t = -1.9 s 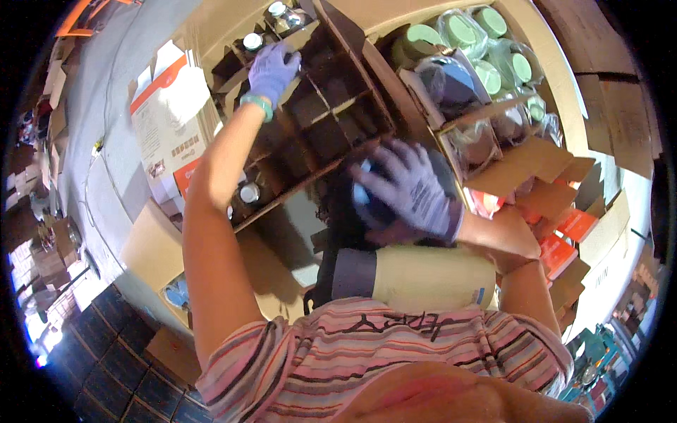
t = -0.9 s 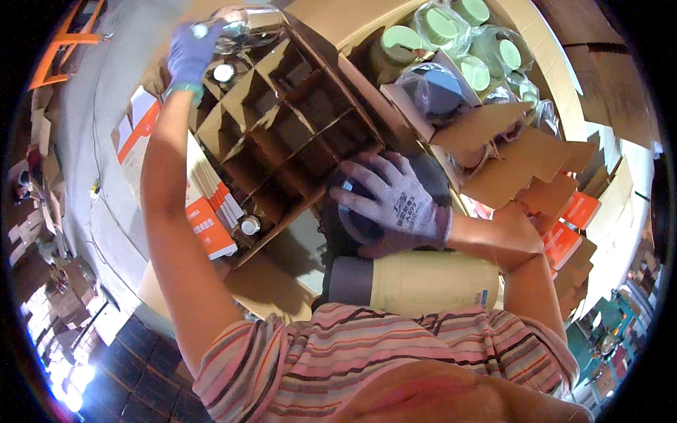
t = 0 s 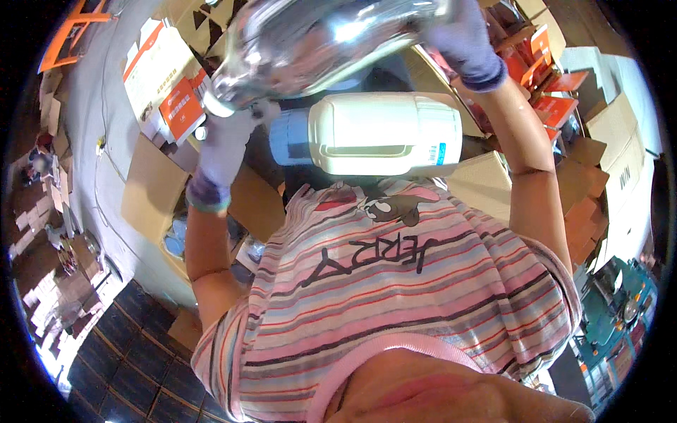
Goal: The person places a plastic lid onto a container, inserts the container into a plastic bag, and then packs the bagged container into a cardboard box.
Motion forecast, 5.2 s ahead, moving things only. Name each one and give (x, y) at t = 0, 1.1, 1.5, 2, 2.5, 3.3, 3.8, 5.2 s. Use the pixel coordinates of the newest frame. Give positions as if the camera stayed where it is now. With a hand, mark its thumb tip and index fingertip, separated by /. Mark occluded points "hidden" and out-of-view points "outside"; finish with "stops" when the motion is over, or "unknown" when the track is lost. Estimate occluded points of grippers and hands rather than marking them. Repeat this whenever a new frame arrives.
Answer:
silver glass thermos liner: (323, 44) hidden hidden (358, 116) (272, 126) hidden hidden hidden
cream thermos with blue cap: (370, 134) (341, 134) (339, 143) (311, 143) (269, 147) (292, 126) (300, 106) (301, 110)
round blue plastic base lid: (322, 59) (322, 59) (322, 59) (322, 59) (322, 38) (345, 83) (350, 57) (391, 95)
left hand: (272, 144)/(248, 81) (276, 179)/(253, 131) (260, 176)/(252, 146) (255, 187)/(249, 161) (242, 194)/(234, 175) (248, 167)/(243, 144) (234, 139)/(249, 123) (210, 152)/(212, 132)
right hand: (419, 31)/outside (411, 131)/(407, 95) (401, 138)/(396, 110) (371, 100)/(368, 95) (343, 78)/(294, 6) (373, 135)/(289, 24) outside (379, 26)/outside

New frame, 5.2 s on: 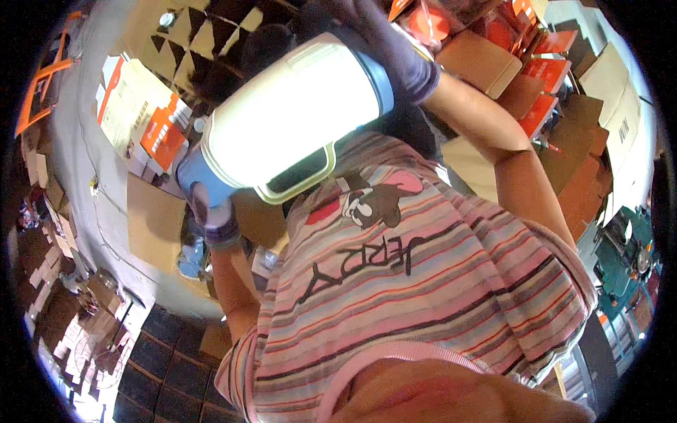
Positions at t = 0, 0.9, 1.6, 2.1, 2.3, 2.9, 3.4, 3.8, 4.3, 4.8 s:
cream thermos with blue cap: (284, 118) (286, 108) (278, 104) (280, 105) (243, 131) (242, 114) (155, 125) (166, 129) (269, 113) (278, 101)
round blue plastic base lid: (376, 82) (375, 59) (393, 58) (387, 56) (281, 78) (304, 50) (163, 33) (165, 45) (356, 58) (359, 57)
clear plastic bag: (328, 126) (328, 126) (328, 126) (328, 126) (328, 126) (328, 126) (305, 98) (330, 102) (375, 80) (334, 99)
left hand: (201, 181)/(198, 158) (195, 176)/(182, 150) (157, 192)/(150, 148) (186, 167)/(158, 140) (189, 170)/(180, 153) (197, 174)/(167, 165) (144, 214)/(133, 193) (142, 226)/(144, 197) (179, 170)/(160, 149) (211, 164)/(183, 144)
right hand: (349, 15)/outside (390, 117)/outside (377, 82)/(357, 19) (398, 91)/outside (373, 107)/(335, 75) (304, 55)/(305, 36) (306, 101)/(321, 81) (350, 83)/(344, 77) (401, 72)/(401, 65) (343, 153)/(327, 143)

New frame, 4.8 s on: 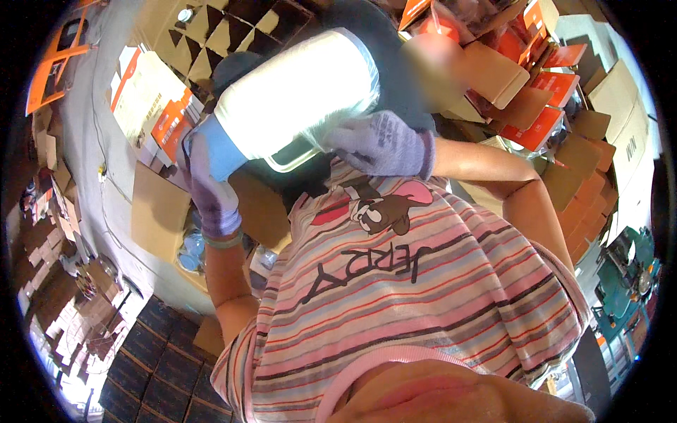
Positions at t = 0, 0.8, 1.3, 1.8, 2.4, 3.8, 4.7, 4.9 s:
cream thermos with blue cap: (286, 100) (313, 95) (310, 68) (261, 50) (268, 39) stops
clear plastic bag: (338, 100) (320, 109) (327, 88) (264, 44) (270, 50) stops
white and orange product box: (150, 100) (150, 100) (154, 105) (105, 105) (105, 55) (146, 22) (152, 69) (152, 74)
left hand: (217, 155)/(192, 134) (247, 140)/(256, 119) (195, 150)/(180, 139) (107, 248)/(101, 237) (103, 229)/(98, 213) (122, 51)/(117, 40) (158, 95)/(123, 111) (146, 111)/(115, 116)
right hand: (344, 154)/(329, 142) (342, 160)/(334, 155) (369, 137)/(355, 133) (334, 72)/(324, 76) outside outside (183, 66)/(147, 45) (183, 88)/(133, 66)

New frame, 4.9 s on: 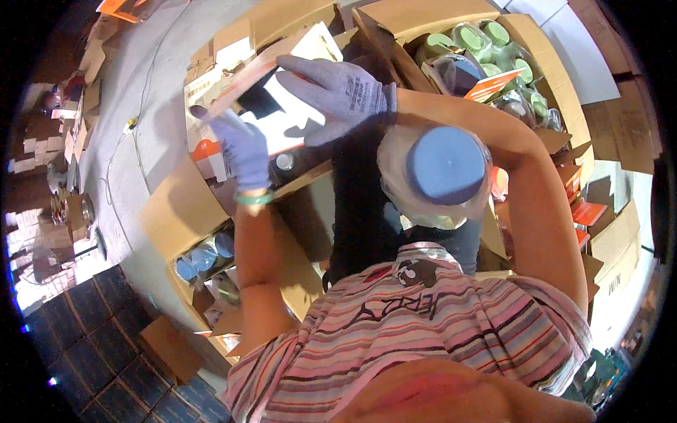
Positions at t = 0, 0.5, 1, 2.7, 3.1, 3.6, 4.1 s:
white and orange product box: (277, 97) (287, 110) (279, 116) (268, 79) (267, 59) (264, 97) (293, 109)
left hand: (238, 123)/(204, 107) (273, 83)/(243, 44) (319, 157)/(303, 98) (222, 154)/(170, 94) (164, 99)/(139, 84) (208, 90)/(187, 77) (284, 138)/(303, 109)
right hand: (307, 138)/(275, 80) (305, 95)/(298, 66) (322, 102)/(313, 80) outside outside (237, 7)/outside (286, 79)/(267, 34)

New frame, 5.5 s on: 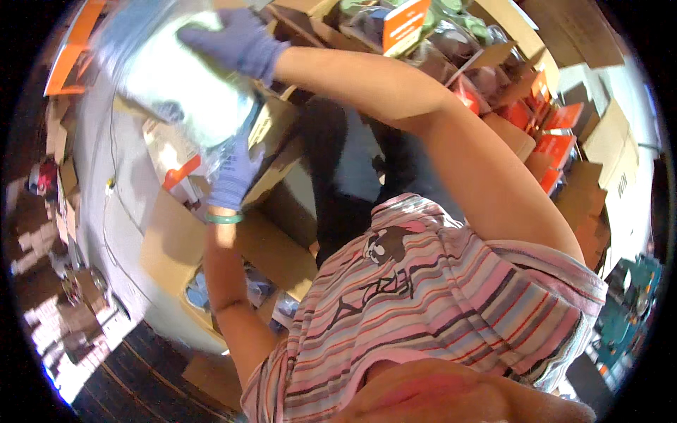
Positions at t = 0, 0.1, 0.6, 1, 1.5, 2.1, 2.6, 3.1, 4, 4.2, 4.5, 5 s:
cream thermos with blue cap: (185, 76) (181, 88) (188, 127) (217, 121) (215, 98) hidden hidden hidden hidden hidden hidden (423, 9)
clear plastic bag: (178, 72) (174, 86) (172, 128) (216, 116) (211, 95) (173, 102) hidden hidden hidden hidden hidden (423, 8)
white and orange product box: (264, 129) (258, 128) (259, 134) (244, 137) (256, 92) (239, 104) outside outside (419, 9) (417, 3) (419, 5) (431, 19)
pale green thermos: hidden hidden hidden hidden (420, 32) (437, 0) (538, 59) (535, 72) (519, 66) (526, 77) (515, 72) (514, 71)
clear plastic bag: hidden hidden hidden hidden (423, 31) (435, 3) (536, 65) (544, 86) (531, 78) (536, 88) (527, 82) (524, 81)
left hand: (258, 144)/(244, 114) (256, 150)/(241, 128) (260, 142)/(248, 134) (250, 152)/(238, 138) (248, 106)/(231, 114) (197, 113)/(196, 113) outside outside outside outside (375, 1)/outside (402, 32)/(407, 22)
right hand: (180, 44)/(204, 35) (190, 48)/(206, 43) (176, 117)/(154, 84) (252, 88)/(231, 66) (415, 9)/(415, 7) outside (595, 67)/(590, 58) (609, 109)/(600, 87) (580, 96)/(587, 79) (580, 96)/(587, 80) (587, 93)/(584, 79) (575, 96)/(580, 80)

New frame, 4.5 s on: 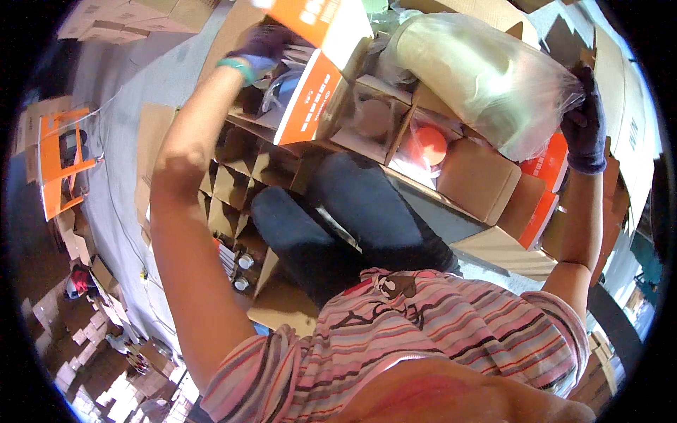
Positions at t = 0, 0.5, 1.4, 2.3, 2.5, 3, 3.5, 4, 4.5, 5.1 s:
white and orange product box: (330, 30) (350, 44) (350, 44) (350, 44) (350, 44) hidden hidden hidden hidden hidden
pale green thermos: (476, 78) (473, 83) (478, 92) (356, 371) (361, 346) (374, 277) (302, 331) (309, 329) (267, 298) (317, 294)
clear plastic bag: (494, 87) (489, 95) (494, 102) (349, 404) (324, 369) (340, 310) (326, 329) (308, 334) (328, 250) (356, 318)
left hand: (280, 51)/(293, 40) (325, 77)/(326, 58) (362, 88)/(353, 67) (374, 368)/(321, 321) (370, 348)/(311, 300) (350, 289)/(316, 259) (279, 354)/(247, 321) (305, 351)/(248, 334) (263, 359)/(221, 348) (292, 322)/(247, 315)
right hand: (581, 83)/(572, 57) (565, 99)/(569, 67) (574, 117)/(579, 79) (393, 400)/(363, 353) (376, 380)/(318, 319) (458, 244)/(390, 263) (360, 329)/(353, 313) (342, 313)/(333, 293) (352, 239)/(341, 239) (362, 291)/(328, 220)

